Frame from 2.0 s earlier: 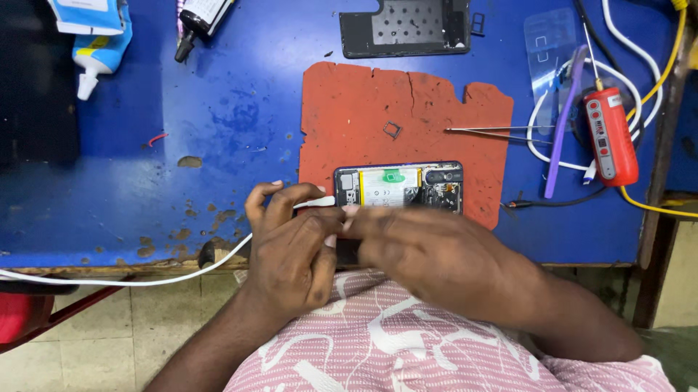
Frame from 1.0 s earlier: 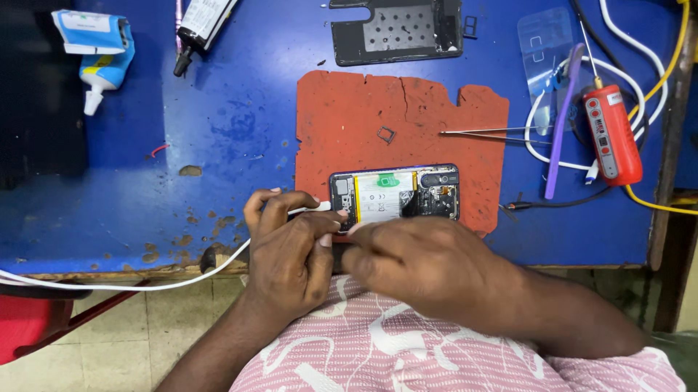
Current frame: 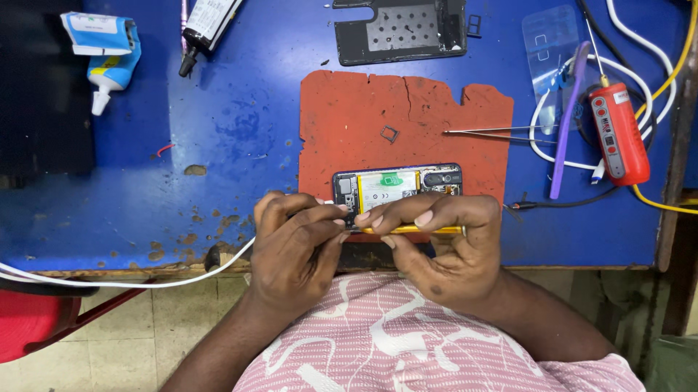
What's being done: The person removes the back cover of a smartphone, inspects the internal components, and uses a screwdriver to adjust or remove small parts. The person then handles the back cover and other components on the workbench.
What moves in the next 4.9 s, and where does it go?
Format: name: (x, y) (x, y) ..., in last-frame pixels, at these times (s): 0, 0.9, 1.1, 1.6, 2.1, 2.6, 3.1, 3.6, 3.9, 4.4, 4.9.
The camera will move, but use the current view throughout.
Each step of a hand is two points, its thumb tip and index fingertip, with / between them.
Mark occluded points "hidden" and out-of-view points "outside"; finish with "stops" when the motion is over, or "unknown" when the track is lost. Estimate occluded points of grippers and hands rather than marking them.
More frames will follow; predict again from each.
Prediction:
gold precision screwdriver: (412, 230) (405, 231) (403, 229) (398, 226) (372, 243) (348, 235) hidden hidden hidden (541, 54) (468, 9)
left hand: (344, 231)/(336, 227) (341, 229)/(330, 227) (341, 228)/(330, 226) (353, 236)/(338, 211) (348, 235)/(322, 170) (353, 241)/(314, 171) (349, 241)/(318, 169) (346, 233)/(322, 166) (351, 234)/(321, 164) (358, 233)/(302, 148) outside/(334, 5)
right hand: (396, 239)/(428, 218) (389, 237)/(420, 216) (387, 237)/(416, 216) (384, 237)/(406, 213) (366, 253)/(379, 250) (343, 255)/(356, 242) (342, 254)/(345, 234) (351, 260)/(345, 249) (361, 274)/(338, 257) (505, 82)/(540, 51) (446, 21)/outside

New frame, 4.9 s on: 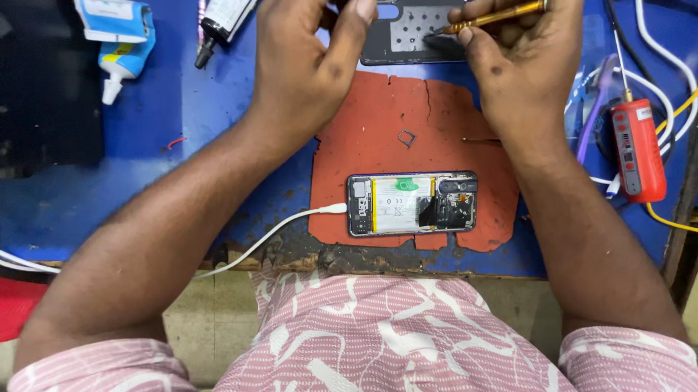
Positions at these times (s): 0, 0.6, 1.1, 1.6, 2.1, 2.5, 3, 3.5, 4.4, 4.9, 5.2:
gold precision screwdriver: (493, 17) (510, 54) (502, 84) (501, 87) (513, 101) (415, 179) (399, 184) hidden hidden hidden (521, 87)
left hand: outside/(364, 7) (395, 73)/(396, 37) (402, 99)/(398, 90) (402, 104)/(396, 94) (388, 85)/(381, 74) (367, 60)/(362, 55) (373, 62)/(362, 56) (378, 68)/(371, 56) (387, 76)/(380, 66) (385, 85)/(382, 73) (398, 100)/(387, 90)
right hand: (470, 28)/(504, 0) (484, 66)/(546, 43) (482, 89)/(538, 79) (482, 94)/(536, 81) (487, 110)/(550, 87) (411, 190)/(426, 180) (397, 191)/(412, 189) (389, 201)/(375, 184) (386, 206)/(362, 180) (390, 201)/(361, 178) (478, 96)/(545, 77)

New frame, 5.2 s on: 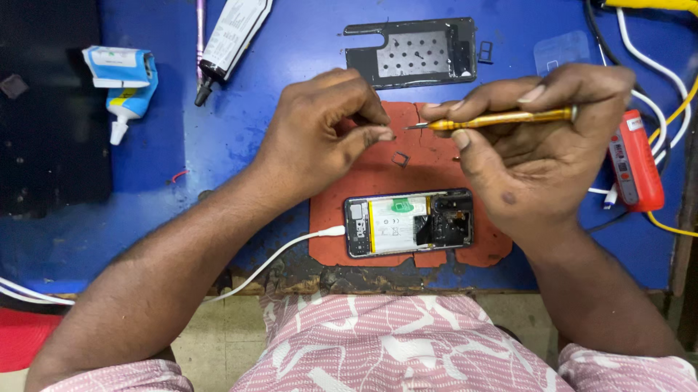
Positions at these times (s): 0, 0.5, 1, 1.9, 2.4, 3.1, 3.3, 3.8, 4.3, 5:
gold precision screwdriver: (493, 120) (473, 131) (476, 132) (379, 240) (382, 227) hidden hidden hidden hidden (434, 174)
left hand: (385, 132)/(373, 124) (394, 142)/(377, 134) (395, 141)/(380, 134) (366, 118)/(354, 108) (368, 118)/(356, 109) (373, 118)/(363, 107) (377, 119)/(369, 110) (383, 125)/(371, 114) (382, 128)/(365, 121) (390, 140)/(370, 133)
right hand: (456, 127)/(512, 112) (445, 138)/(506, 111) (450, 138)/(511, 115) (380, 247)/(396, 255) (385, 234)/(395, 237) (364, 255)/(352, 243) (375, 268)/(352, 258) (356, 271)/(337, 254) (363, 263)/(336, 245) (401, 192)/(417, 164)

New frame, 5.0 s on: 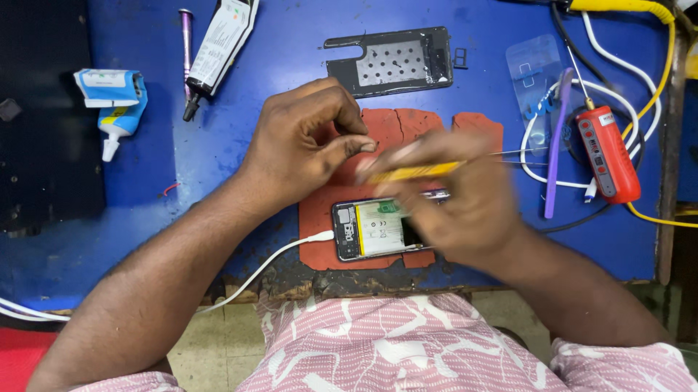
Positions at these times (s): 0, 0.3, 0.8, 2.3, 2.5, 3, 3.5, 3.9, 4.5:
gold precision screwdriver: (414, 172) (445, 142) (438, 154) (361, 245) hidden hidden hidden hidden hidden
left hand: (372, 141)/(353, 135) (380, 154)/(359, 143) (379, 152)/(356, 143) (335, 126)/(345, 113) (335, 126)/(345, 113) (335, 125)/(347, 112) (343, 126)/(357, 108) stops
right hand: (384, 191)/(397, 163) (422, 150)/(469, 123) (405, 152)/(459, 137) (364, 252)/(381, 250) (354, 251)/(366, 243) (342, 269)/(333, 252) (335, 274)/(316, 255) (339, 284)/(318, 265) (335, 288)/(311, 270)

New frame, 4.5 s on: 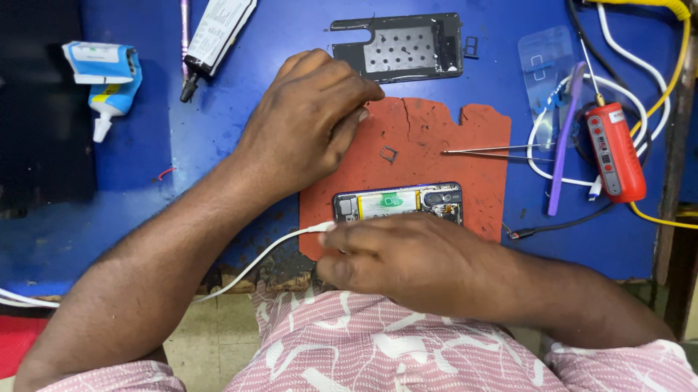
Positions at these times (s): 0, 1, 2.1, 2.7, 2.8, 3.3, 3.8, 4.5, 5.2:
gold precision screwdriver: hidden (569, 54) hidden hidden hidden (485, 52) (472, 90) (471, 97) (468, 103)
left hand: (355, 117)/(372, 98) (346, 97)/(361, 89) (354, 110)/(365, 102) (355, 107)/(365, 103) (356, 109)/(366, 103) (363, 109)/(367, 90) (385, 124)/(380, 110) (378, 122)/(376, 112) (376, 122)/(375, 110)
right hand: (345, 278)/(322, 259) (531, 81)/(564, 49) (529, 75)/(521, 95) (493, 53)/(491, 78) (482, 52)/(475, 73) (501, 65)/(525, 38) (470, 85)/(521, 60) (466, 95)/(513, 71) (466, 100)/(510, 88)

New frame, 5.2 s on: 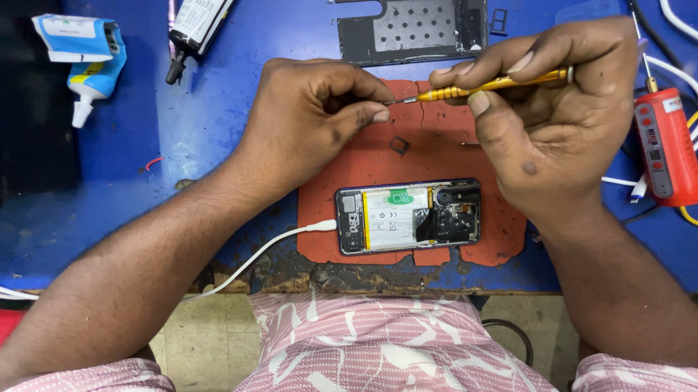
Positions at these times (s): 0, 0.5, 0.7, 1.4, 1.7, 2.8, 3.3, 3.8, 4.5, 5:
gold precision screwdriver: (485, 86) (620, 38) (661, 90) (551, 214) (540, 219) (512, 245) (477, 242) (501, 251) (498, 251) (466, 238)
left hand: (382, 108)/(382, 95) (367, 107)/(371, 97) (370, 100)/(365, 95) (359, 100)/(362, 102) (359, 101)/(359, 102) (362, 99)/(363, 100) (378, 154)/(392, 146) (386, 130)/(377, 121) (393, 127)/(369, 116) (401, 151)/(377, 126)
right hand: (483, 83)/(536, 68) (583, 54)/(682, 14) (609, 111)/outside (534, 210)/(603, 197) (523, 217)/(585, 200) (493, 247)/(532, 224) (465, 276)/(474, 258) (464, 246)/(489, 244) (464, 241)/(497, 233) (463, 251)/(485, 236)

